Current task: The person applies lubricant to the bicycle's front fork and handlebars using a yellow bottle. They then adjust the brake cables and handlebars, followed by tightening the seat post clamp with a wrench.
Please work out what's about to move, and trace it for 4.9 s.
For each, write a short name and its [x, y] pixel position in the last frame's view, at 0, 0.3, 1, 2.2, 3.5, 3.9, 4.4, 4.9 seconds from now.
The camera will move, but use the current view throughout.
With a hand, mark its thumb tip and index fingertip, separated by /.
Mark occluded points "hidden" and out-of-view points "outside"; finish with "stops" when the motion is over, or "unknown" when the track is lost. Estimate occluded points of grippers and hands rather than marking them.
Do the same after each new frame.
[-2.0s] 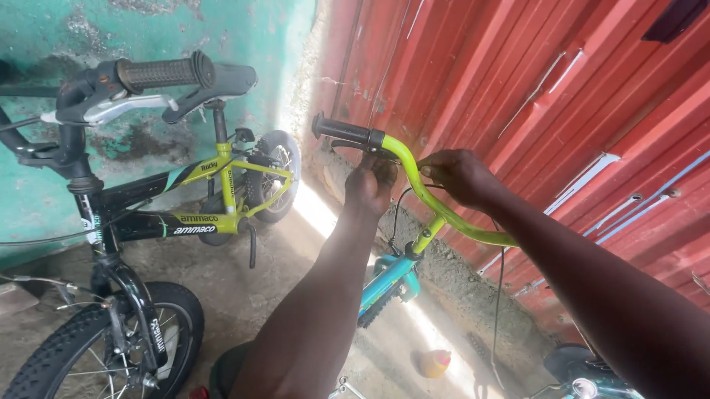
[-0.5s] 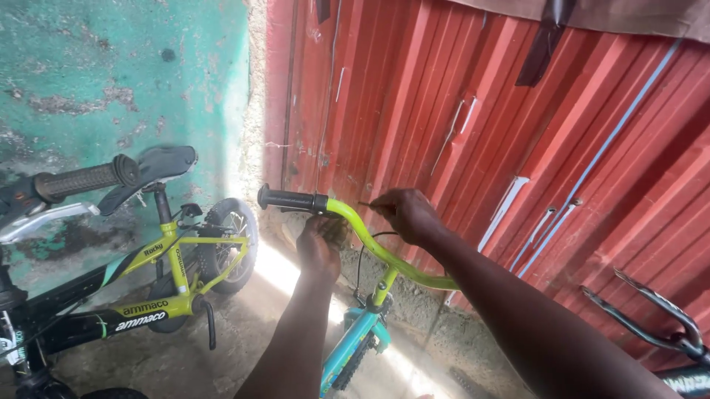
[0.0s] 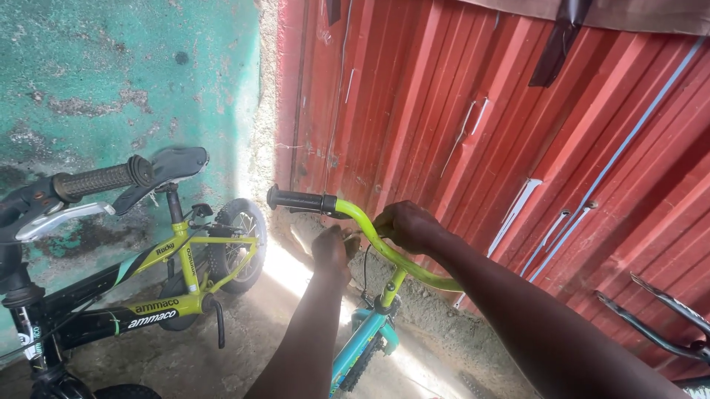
black brake cable: [460, 319] [465, 328] hidden [470, 307] [476, 303] [469, 305] [475, 301] [445, 265]
left hand: [334, 227]/[339, 226] [337, 223]/[344, 222] [331, 223]/[337, 222] [327, 225]/[332, 223] [332, 222]/[332, 220] [328, 220]/[332, 218] [324, 214]/[338, 212] [315, 210]/[332, 217]
right hand: [382, 228]/[374, 225] [430, 182]/[427, 176] [374, 226]/[369, 226] [382, 229]/[374, 228] [389, 230]/[385, 229] [390, 231]/[384, 230] [395, 224]/[391, 223] [379, 224]/[373, 220]

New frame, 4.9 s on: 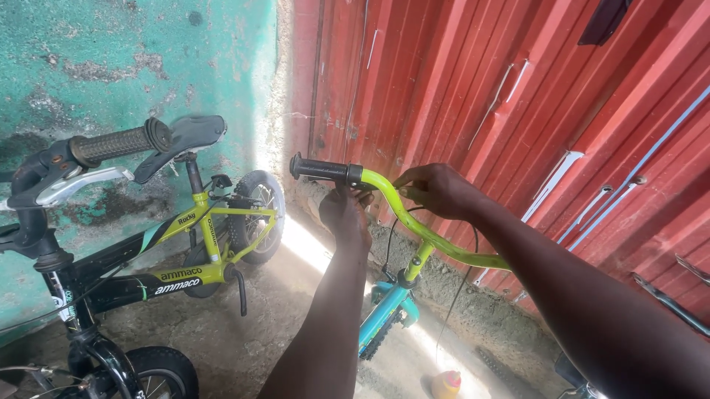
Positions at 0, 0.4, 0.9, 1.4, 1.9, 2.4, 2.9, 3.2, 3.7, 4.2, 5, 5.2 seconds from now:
teal child's bicycle with lime handlebars: [398, 294] [395, 292] [397, 293] [394, 293] [396, 295] [397, 297] [391, 295] [392, 296] [394, 303] [404, 313] stops
black brake cable: [476, 238] [475, 243] [469, 244] [463, 240] [486, 245] [484, 255] [486, 225] [478, 214] [473, 225] [482, 240] [478, 229] [478, 229]
left hand: [336, 178]/[354, 185] [341, 175]/[359, 184] [340, 176]/[350, 184] [340, 176]/[349, 182] [349, 175]/[358, 184] [347, 176]/[360, 184] [333, 176]/[342, 183] [332, 176]/[340, 184] [337, 177]/[345, 184] [347, 184]/[353, 185] [350, 189]/[352, 181] [350, 190]/[351, 180]
right hand: [405, 193]/[398, 189] [397, 186]/[390, 185] [397, 185]/[389, 182] [398, 184]/[386, 182] [413, 185]/[406, 182] [407, 193]/[405, 190] [448, 199]/[445, 191] [494, 227]/[492, 222] [517, 294]/[511, 267] [539, 315]/[534, 304] [557, 299]/[547, 287] [546, 296]/[538, 285]

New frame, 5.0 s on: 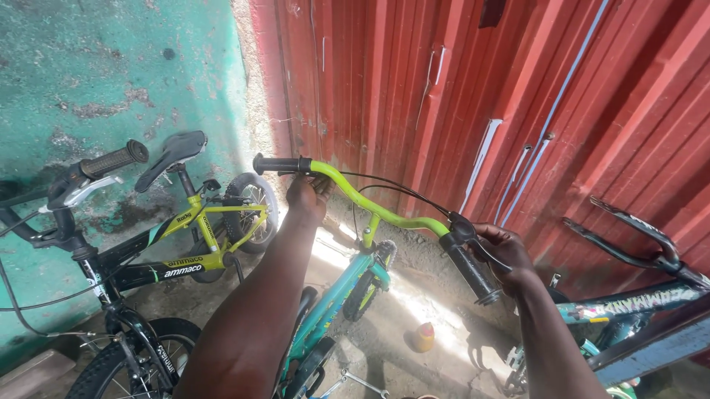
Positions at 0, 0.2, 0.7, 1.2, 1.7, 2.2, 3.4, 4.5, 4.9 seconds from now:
teal child's bicycle with lime handlebars: [361, 263] [360, 264] [354, 258] [341, 249] [338, 250] [342, 250] [324, 256] [331, 237] [339, 242]
black brake cable: [416, 194] [417, 194] [424, 189] [362, 168] [426, 206] [367, 170] [415, 230] [394, 211] [405, 148]
left hand: [310, 174]/[311, 168] [310, 175]/[311, 167] [309, 172]/[313, 168] [306, 169]/[311, 171] [315, 166]/[323, 171] [318, 169]/[322, 174] [308, 171]/[317, 175] [323, 168]/[322, 166] [281, 168]/[285, 159]
right hand: [472, 237]/[464, 228] [467, 237]/[460, 229] [468, 211]/[458, 200] [369, 168]/[364, 165] [381, 172]/[376, 170] [367, 175]/[362, 172] [364, 180]/[357, 175] [404, 335]/[397, 330] [397, 282]/[393, 274]

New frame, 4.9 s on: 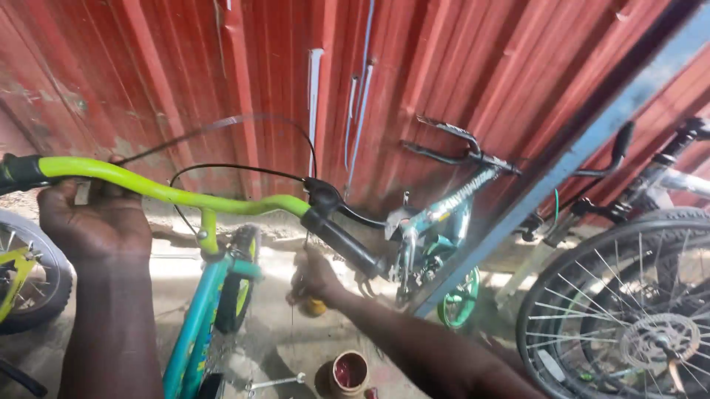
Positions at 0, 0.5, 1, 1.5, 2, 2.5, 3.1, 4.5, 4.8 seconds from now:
teal child's bicycle with lime handlebars: [214, 275] [267, 312] stops
black brake cable: [266, 116] [357, 87] [362, 91] [367, 86] [361, 102] [332, 98] [325, 107] [331, 110] [334, 115]
left hand: [70, 186]/[74, 169] [315, 266]/[304, 261] [310, 298]/[305, 300] [275, 307]/[258, 309] [215, 354]/[230, 320] [208, 390]/[209, 350] [215, 376]/[199, 350] [246, 319]/[241, 312] [241, 321]/[234, 314]
right hand: [301, 273]/[294, 266] [343, 238]/[337, 229] [339, 253]/[328, 236] [327, 236]/[316, 236] [329, 244]/[320, 240] [306, 222]/[299, 222] [286, 220]/[279, 219] [295, 225]/[287, 224] [296, 227]/[289, 226]

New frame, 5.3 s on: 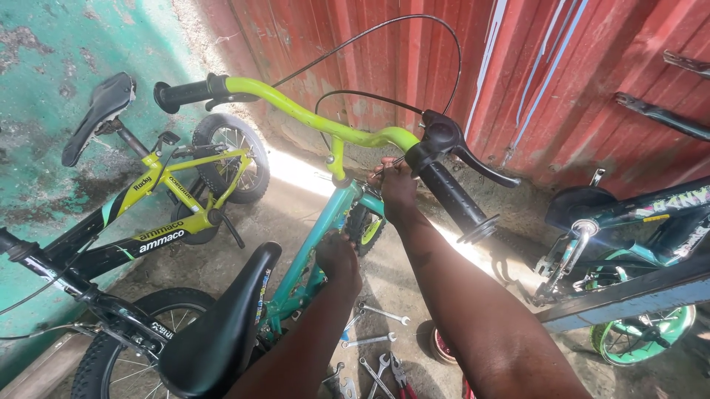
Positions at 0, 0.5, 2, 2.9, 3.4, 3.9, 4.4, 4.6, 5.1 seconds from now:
black brake cable: [450, 30] [452, 29] [427, 51] [429, 62] [428, 61] [423, 63] [413, 58] [409, 68] [414, 69]
left hand: [326, 235]/[326, 232] [329, 228]/[340, 228] [316, 253]/[313, 260] [321, 253]/[318, 251] [314, 257]/[318, 244] [326, 259]/[320, 247] [308, 267]/[309, 259] [313, 266]/[310, 259] [314, 264]/[314, 258]
right hand: [391, 163]/[385, 160] [393, 162]/[388, 160] [349, 210]/[345, 216] [342, 222]/[355, 217] [354, 199]/[351, 199] [351, 198]/[346, 203] [339, 205]/[337, 211] [340, 200]/[339, 210] [345, 202]/[340, 206]

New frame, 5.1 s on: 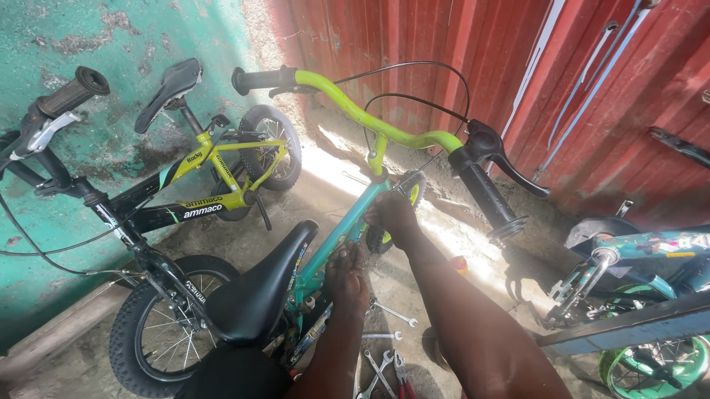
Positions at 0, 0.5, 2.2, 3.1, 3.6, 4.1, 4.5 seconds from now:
teal child's bicycle with lime handlebars: [354, 217] [354, 217] [354, 217] [351, 238] [335, 237] [334, 243] [331, 237]
black brake cable: [464, 81] [467, 79] [446, 118] [417, 146] [399, 145] [393, 160] [389, 150]
left hand: [343, 251]/[343, 246] [336, 256]/[337, 252] [332, 301]/[337, 296] [312, 257]/[294, 243] [288, 266]/[258, 260] [235, 259]/[216, 255] [223, 262]/[215, 255]
right hand: [380, 197]/[376, 200] [375, 196]/[374, 202] [336, 285]/[328, 275] [313, 324]/[315, 326] [308, 325]/[304, 326] [301, 312]/[304, 319] [303, 304]/[301, 313]

